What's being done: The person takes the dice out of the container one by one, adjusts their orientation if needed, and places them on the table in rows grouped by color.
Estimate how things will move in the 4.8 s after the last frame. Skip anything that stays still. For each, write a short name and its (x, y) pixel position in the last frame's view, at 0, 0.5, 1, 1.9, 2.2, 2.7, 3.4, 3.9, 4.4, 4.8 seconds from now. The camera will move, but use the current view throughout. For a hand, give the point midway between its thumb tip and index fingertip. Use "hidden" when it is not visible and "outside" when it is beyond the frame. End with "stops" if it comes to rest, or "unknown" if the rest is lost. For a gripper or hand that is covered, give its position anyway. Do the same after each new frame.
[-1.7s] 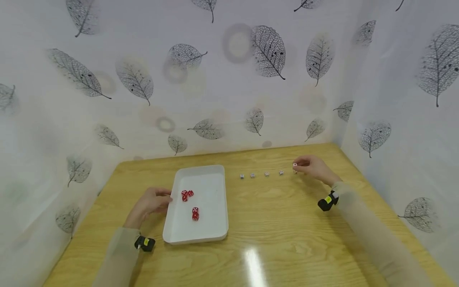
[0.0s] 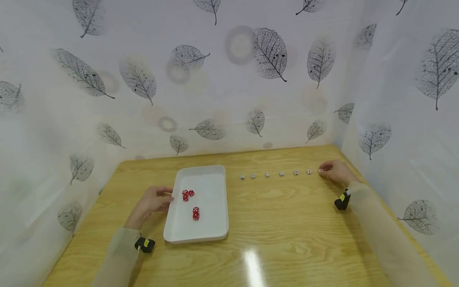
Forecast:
red die: (196, 210) (196, 210) (196, 210) (196, 210) (196, 210) (196, 210) (194, 200) (209, 183) (233, 182) (236, 187)
right hand: (319, 170) (303, 164) (277, 167) (210, 191) (198, 205) (196, 211) (194, 203) (207, 186) (231, 185) (236, 190)

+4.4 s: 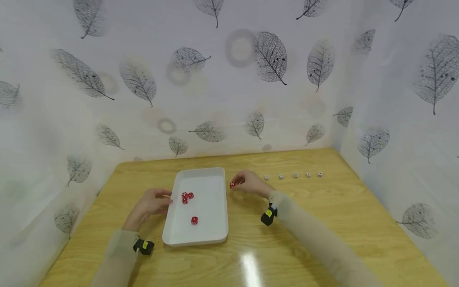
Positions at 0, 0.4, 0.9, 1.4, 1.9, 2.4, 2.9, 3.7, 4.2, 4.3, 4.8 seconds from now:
red die: (232, 184) (236, 189) (234, 192) stops
right hand: (231, 187) (235, 192) (234, 195) (234, 195) (234, 195) (237, 190) (240, 193) (220, 194) (205, 202) (202, 204) (195, 218)

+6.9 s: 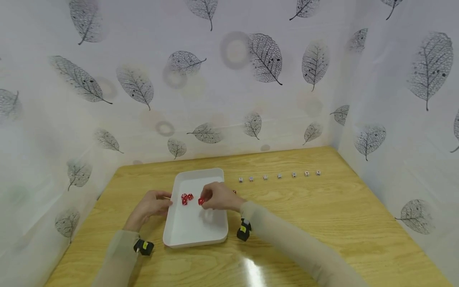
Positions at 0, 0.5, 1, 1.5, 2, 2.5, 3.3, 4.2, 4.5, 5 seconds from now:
red die: (201, 202) (214, 194) (233, 190) (247, 188) (248, 190) (249, 192) hidden hidden (249, 192) (249, 192)
right hand: (201, 205) (213, 197) (232, 193) (247, 191) (247, 194) (249, 195) (243, 189) (199, 187) (191, 189) (189, 197)

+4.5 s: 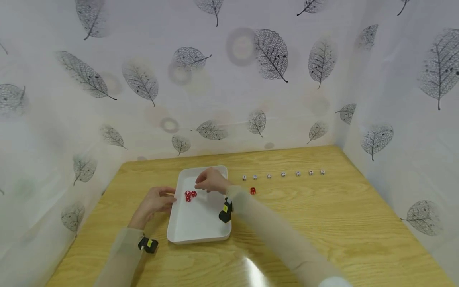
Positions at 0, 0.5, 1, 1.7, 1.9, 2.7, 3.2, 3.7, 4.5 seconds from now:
red die: (194, 194) (194, 194) (194, 193) (200, 176) (205, 173) (247, 178) (264, 181) (269, 186) (268, 188)
right hand: (195, 186) (193, 194) (193, 196) (199, 179) (204, 176) (245, 180) (263, 182) (269, 189) (267, 190)

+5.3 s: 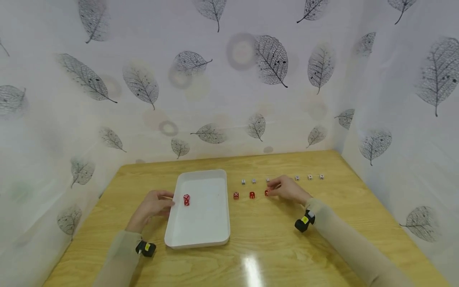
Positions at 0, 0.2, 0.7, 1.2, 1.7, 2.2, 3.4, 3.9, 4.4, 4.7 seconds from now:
red die: (186, 203) (186, 203) (186, 203) (186, 203) (186, 203) (186, 203) hidden (198, 189) (204, 185) (216, 183)
right hand: (267, 189) (264, 187) (247, 187) (226, 186) (203, 190) (187, 197) (189, 201) (194, 195) (202, 188) (215, 185)

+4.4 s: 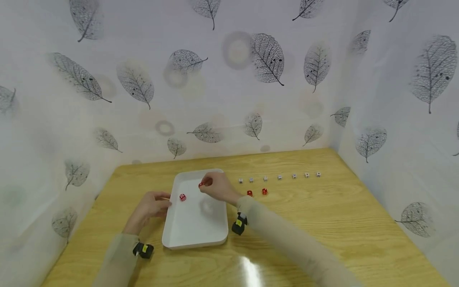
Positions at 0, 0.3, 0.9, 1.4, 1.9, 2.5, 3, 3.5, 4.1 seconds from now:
red die: (201, 185) (213, 183) (240, 182) (251, 181) (259, 181) (273, 184) (279, 188) stops
right hand: (199, 188) (212, 185) (239, 184) (250, 183) (257, 183) (272, 186) (278, 190) stops

